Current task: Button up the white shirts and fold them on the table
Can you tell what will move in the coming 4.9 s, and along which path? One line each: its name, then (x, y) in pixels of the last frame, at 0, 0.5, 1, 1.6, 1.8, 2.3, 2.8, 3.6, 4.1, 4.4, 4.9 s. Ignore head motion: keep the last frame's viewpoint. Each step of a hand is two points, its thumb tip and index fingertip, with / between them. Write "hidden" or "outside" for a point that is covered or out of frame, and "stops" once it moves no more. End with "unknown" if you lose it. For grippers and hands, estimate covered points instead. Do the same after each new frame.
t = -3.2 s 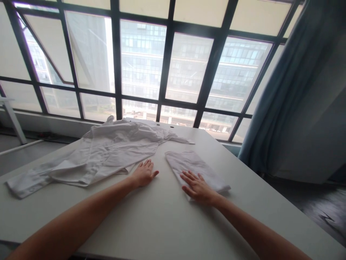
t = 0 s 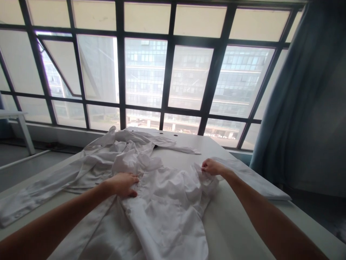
white long-sleeved button shirt: (159, 206) (160, 208) (164, 208) (176, 205) (179, 214) (180, 219) (179, 216) (180, 220) (181, 222) stops
left hand: (134, 194)/(138, 183) (151, 181)/(153, 173) (156, 179)/(156, 172) (153, 178)/(153, 178) (154, 226)/(156, 221) (146, 224)/(137, 229) (171, 201)/(171, 204) (179, 201)/(172, 205) (180, 201)/(173, 207) (180, 200)/(173, 206) (180, 196)/(173, 205)
right hand: (203, 170)/(204, 173) (211, 167)/(214, 167) unknown

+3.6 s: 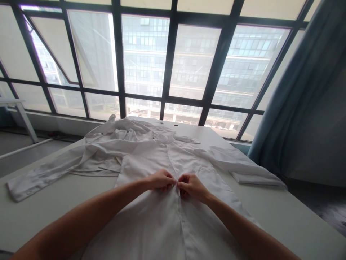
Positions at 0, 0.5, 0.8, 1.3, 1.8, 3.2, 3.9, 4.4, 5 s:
left hand: (177, 183)/(171, 187) (178, 184)/(172, 188) (178, 183)/(172, 187) (179, 179)/(172, 187) (173, 182)/(170, 186) (171, 166)/(168, 169) (171, 166)/(170, 170) (171, 166)/(169, 170) (170, 166)/(167, 170)
right hand: (177, 185)/(178, 185) (177, 183)/(178, 183) (175, 182)/(177, 184) (173, 184)/(177, 186) (175, 182)/(178, 186) (172, 167)/(172, 168) (173, 168)/(171, 169) (170, 168)/(171, 170) (170, 165)/(172, 172)

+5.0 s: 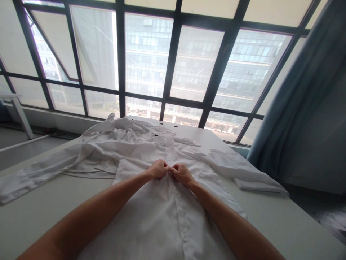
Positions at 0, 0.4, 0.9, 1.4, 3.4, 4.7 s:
left hand: (169, 169)/(166, 174) (169, 168)/(168, 172) (169, 169)/(168, 167) (166, 165)/(169, 166) unknown
right hand: (170, 168)/(171, 175) (173, 169)/(173, 174) (173, 169)/(174, 174) (167, 163)/(171, 165) (169, 158)/(171, 160) (172, 159)/(171, 161)

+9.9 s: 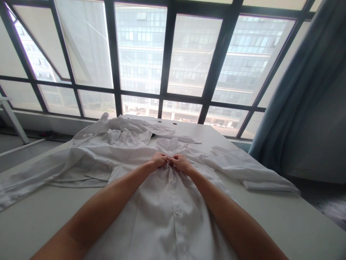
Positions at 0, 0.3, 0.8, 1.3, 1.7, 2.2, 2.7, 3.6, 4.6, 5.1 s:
white long-sleeved button shirt: (172, 202) (172, 201) (172, 200) (172, 200) (172, 200) (171, 199) (171, 199) (167, 202) (167, 191) (166, 191)
left hand: (171, 159)/(168, 162) (172, 159)/(168, 162) (172, 158)/(166, 160) (172, 158)/(168, 160) (172, 158)/(169, 162) (169, 159)/(170, 164) (170, 159)/(169, 164) (162, 167)/(163, 160) (158, 151)/(163, 152) (160, 146)/(158, 145)

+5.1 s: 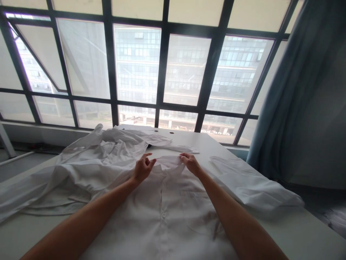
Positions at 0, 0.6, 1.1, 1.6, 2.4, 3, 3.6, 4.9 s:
left hand: (155, 160)/(154, 158) (157, 158)/(154, 158) (159, 168)/(161, 154) (159, 175)/(160, 168) (160, 160)/(156, 154) (158, 158)/(154, 152) (151, 161)/(160, 162) (151, 159)/(154, 159)
right hand: (181, 157)/(178, 158) (182, 158)/(184, 164) (172, 158)/(175, 166) (173, 155)/(177, 161) (162, 169)/(165, 164) (160, 165)/(164, 166) (160, 173)/(164, 175) (179, 161)/(180, 159)

